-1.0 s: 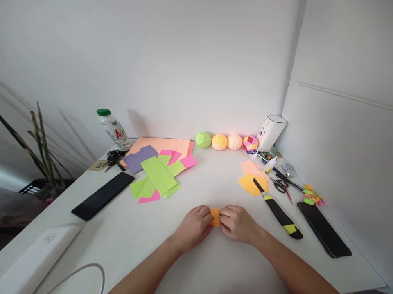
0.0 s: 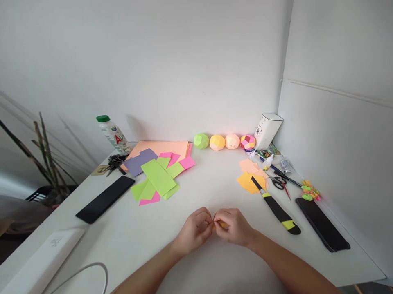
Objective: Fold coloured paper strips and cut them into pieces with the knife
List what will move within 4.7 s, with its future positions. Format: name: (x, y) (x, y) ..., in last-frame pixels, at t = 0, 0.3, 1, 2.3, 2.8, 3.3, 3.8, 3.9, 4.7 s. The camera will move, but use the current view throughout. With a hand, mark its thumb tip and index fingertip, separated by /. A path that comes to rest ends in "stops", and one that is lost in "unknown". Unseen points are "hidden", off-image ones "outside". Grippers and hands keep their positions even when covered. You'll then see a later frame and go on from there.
orange folded paper strip: (218, 225) (214, 229) (216, 228) (211, 219) (210, 216) (211, 221) (205, 217) (204, 217) (202, 217)
black and yellow utility knife: (276, 208) (276, 208) (276, 208) (276, 208) (276, 208) (276, 208) (273, 203) (274, 203) (240, 223)
left hand: (210, 225)/(210, 230) (208, 226)/(206, 230) (209, 221)/(203, 224) (207, 204)/(204, 215) (203, 213)/(208, 202) (210, 231)/(216, 221) (205, 226)/(211, 218) (204, 225)/(210, 218) (201, 223)/(209, 217)
right hand: (219, 223)/(217, 228) (223, 222)/(223, 226) (216, 219)/(218, 224) (218, 210)/(223, 220) (219, 209)/(224, 221) (218, 214)/(217, 218) (267, 204)/(268, 194) (272, 204)/(270, 196) (254, 229)/(237, 223)

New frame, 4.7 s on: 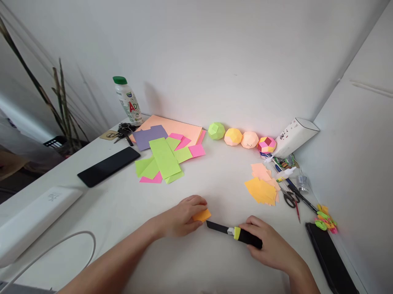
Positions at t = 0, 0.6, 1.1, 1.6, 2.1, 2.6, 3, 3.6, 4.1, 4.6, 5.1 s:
orange folded paper strip: (202, 216) (202, 216) (202, 217) (202, 216) (207, 214) (211, 214) stops
black and yellow utility knife: (242, 235) (240, 236) (240, 238) (239, 237) (240, 237) (237, 244) (235, 242) (236, 240) (233, 235) (232, 230) (230, 226)
left hand: (200, 222)/(210, 218) (199, 224)/(209, 218) (199, 224)/(208, 218) (198, 221)/(208, 218) (196, 216)/(206, 217) (201, 219)/(211, 217) (195, 220)/(206, 221) (200, 220)/(204, 224) (205, 219)/(204, 222) stops
right hand: (255, 246)/(237, 233) (252, 247)/(234, 233) (252, 248)/(233, 232) (253, 248)/(235, 232) (251, 250)/(235, 231) (245, 259)/(233, 240) (244, 256)/(231, 235) (245, 251)/(232, 232) (244, 247)/(232, 228) (241, 240)/(231, 223) (238, 236)/(230, 219)

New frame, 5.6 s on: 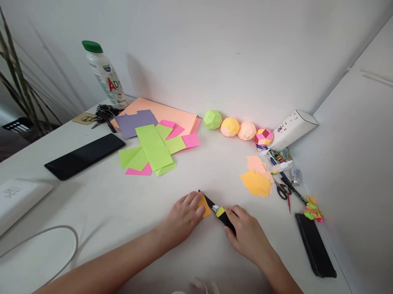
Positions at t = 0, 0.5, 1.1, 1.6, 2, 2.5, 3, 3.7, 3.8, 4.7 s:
black and yellow utility knife: (224, 217) (222, 213) (236, 209) (238, 231) (237, 229) (238, 231) (237, 233) (235, 231) (235, 231) (231, 235)
left hand: (198, 212)/(196, 215) (197, 212)/(196, 215) (191, 210)/(191, 215) (192, 206)/(194, 213) (198, 215)/(200, 207) (197, 211)/(198, 209) (198, 204)/(191, 212) (199, 212)/(196, 213) (194, 210)/(197, 209) (189, 215)/(199, 207)
right hand: (230, 227)/(224, 210) (226, 222)/(221, 206) (236, 215)/(231, 204) (248, 239)/(231, 227) (247, 238)/(231, 226) (248, 240)/(231, 227) (248, 242)/(230, 229) (244, 241)/(231, 223) (243, 241)/(231, 223) (240, 244)/(229, 227)

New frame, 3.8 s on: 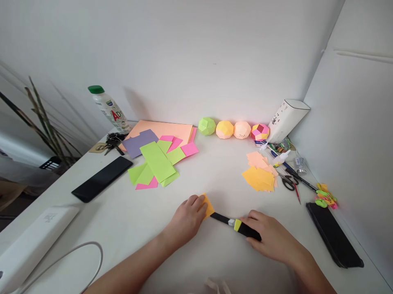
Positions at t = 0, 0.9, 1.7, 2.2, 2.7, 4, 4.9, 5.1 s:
black and yellow utility knife: (243, 228) (239, 232) (236, 223) (232, 219) (230, 215) (250, 222) (243, 216) (244, 218)
left hand: (200, 213)/(204, 211) (197, 219)/(206, 210) (194, 220)/(201, 217) (192, 217)/(200, 218) (192, 215)/(200, 218) (205, 214)/(206, 205) (203, 213)/(206, 203) unknown
right hand: (252, 237)/(238, 221) (249, 240)/(237, 225) (243, 229)/(233, 215) (237, 225)/(229, 210) (234, 221)/(227, 208) (261, 227)/(245, 222) (252, 224)/(236, 210) (252, 224)/(237, 210)

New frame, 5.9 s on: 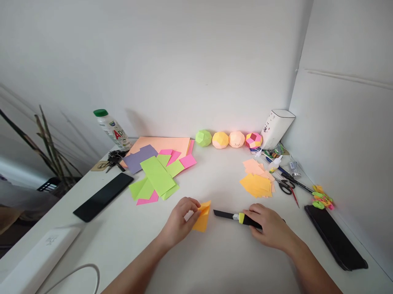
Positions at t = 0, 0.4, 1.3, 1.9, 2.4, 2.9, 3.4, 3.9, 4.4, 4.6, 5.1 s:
black and yellow utility knife: (247, 220) (254, 212) (245, 223) (243, 228) (240, 238) (242, 240) (242, 239) (240, 237) (238, 234) (239, 234) (237, 231)
left hand: (199, 209)/(195, 217) (193, 209)/(197, 211) (195, 212)/(200, 218) (197, 225)/(212, 216) (194, 226)/(207, 224) (189, 229)/(201, 229) (194, 226)/(202, 227) (199, 224)/(201, 228) stops
right hand: (255, 225)/(241, 213) (260, 217)/(248, 204) (254, 228)/(238, 218) (251, 234)/(237, 221) (249, 247)/(236, 232) (249, 247)/(238, 234) (249, 246)/(237, 233) (248, 244)/(237, 231) (244, 241)/(235, 227) (244, 240)/(235, 227) (241, 237)/(233, 224)

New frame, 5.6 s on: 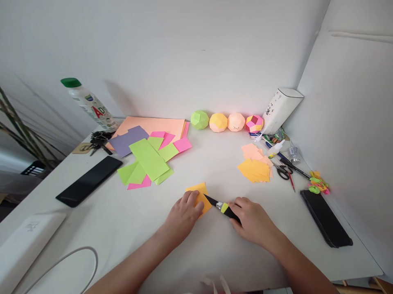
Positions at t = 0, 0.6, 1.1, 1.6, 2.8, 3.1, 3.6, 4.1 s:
orange folded paper strip: (201, 197) (201, 197) (201, 199) (198, 199) (207, 217) (211, 218) (259, 173) (261, 174)
black and yellow utility knife: (230, 212) (227, 209) (225, 206) (248, 196) (249, 203) stops
left hand: (195, 208)/(196, 211) (195, 208)/(195, 212) (196, 207)/(197, 212) (198, 202)/(193, 187) (206, 216)/(209, 204) (213, 218)/(212, 205) (175, 179)/(172, 179) (173, 179)/(168, 175)
right hand: (234, 217)/(227, 205) (231, 215)/(225, 202) (229, 211)/(223, 198) (251, 199)/(245, 188) (219, 227)/(215, 201) (221, 219)/(220, 202) (262, 179)/(263, 178) (244, 199)/(234, 190)

